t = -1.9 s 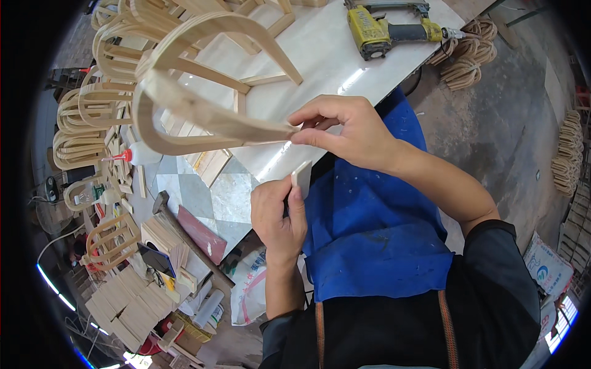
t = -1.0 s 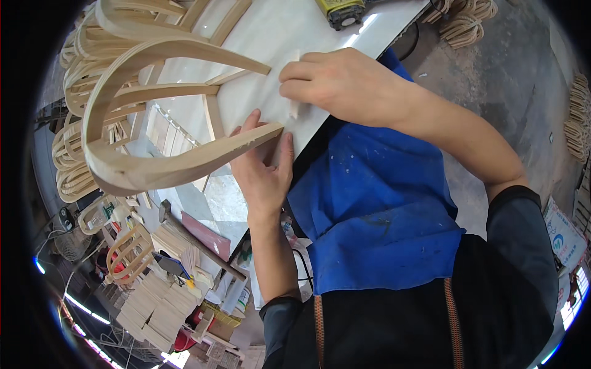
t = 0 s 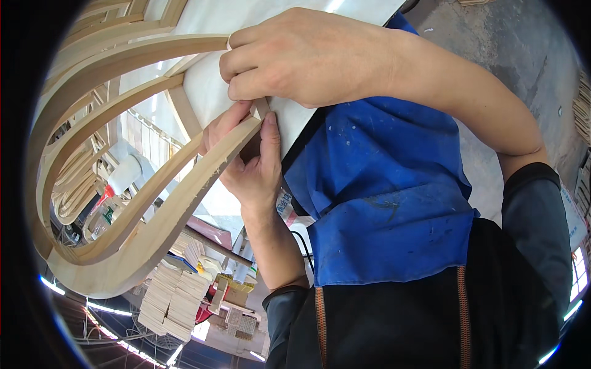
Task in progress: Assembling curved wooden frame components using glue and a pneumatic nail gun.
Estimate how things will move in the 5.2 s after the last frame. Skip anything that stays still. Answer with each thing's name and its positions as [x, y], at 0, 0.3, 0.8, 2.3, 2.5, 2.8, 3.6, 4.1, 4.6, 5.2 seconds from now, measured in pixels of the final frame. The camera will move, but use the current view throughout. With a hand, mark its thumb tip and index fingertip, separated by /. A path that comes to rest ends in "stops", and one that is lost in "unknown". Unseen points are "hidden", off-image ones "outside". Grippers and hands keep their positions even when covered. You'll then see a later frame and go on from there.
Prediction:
curved wooden frame: [125, 161] [129, 163] [125, 169] [128, 156] [126, 155] [126, 147] [140, 154] [143, 158] [135, 159] [124, 151]
short wooden strip: [259, 101] [259, 107] [262, 109] [246, 73] [244, 75] [251, 72] [246, 72] stops
yellow pneumatic nail gun: hidden hidden hidden hidden hidden outside [358, 100] [347, 95] [361, 91] [361, 93]
left hand: [266, 119]/[242, 102] [271, 118]/[248, 105] [274, 120]/[254, 107] [272, 124]/[249, 107] [270, 122]/[249, 105] [271, 120]/[255, 103] [266, 120]/[249, 98] [266, 122]/[247, 101] stops
right hand: [269, 79]/[265, 86] [280, 90]/[277, 99] [272, 89]/[264, 93] unknown

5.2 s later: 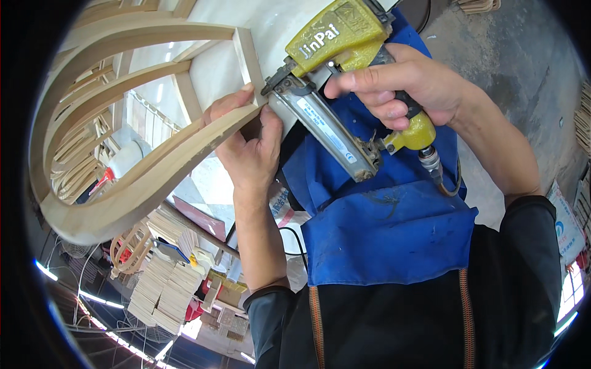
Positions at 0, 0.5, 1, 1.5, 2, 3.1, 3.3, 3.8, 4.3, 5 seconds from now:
curved wooden frame: [129, 129] [139, 142] [139, 137] [142, 136] [143, 139] [139, 138] [139, 137] [140, 138] [139, 143] [138, 145]
short wooden strip: [248, 65] [252, 90] stops
yellow pneumatic nail gun: [349, 74] [361, 52] [341, 74] [332, 77] [338, 76] [339, 79] [340, 79] [340, 79] [341, 80] [345, 68]
left hand: [266, 113]/[250, 94] [225, 134]/[211, 104] [230, 75]/[222, 46] [244, 81]/[223, 48] [250, 84]/[226, 48] [249, 83]/[228, 49] [249, 81]/[230, 48] [249, 80]/[231, 49] [253, 78]/[236, 47] [255, 77]/[239, 45]
right hand: [345, 84]/[337, 99] [385, 38]/[358, 12] [352, 61]/[329, 42] [345, 69]/[319, 50] [349, 65]/[325, 46] [347, 57]/[326, 45] [347, 56]/[327, 44] [347, 57]/[328, 43] [351, 53]/[345, 44] [354, 42]/[337, 33]

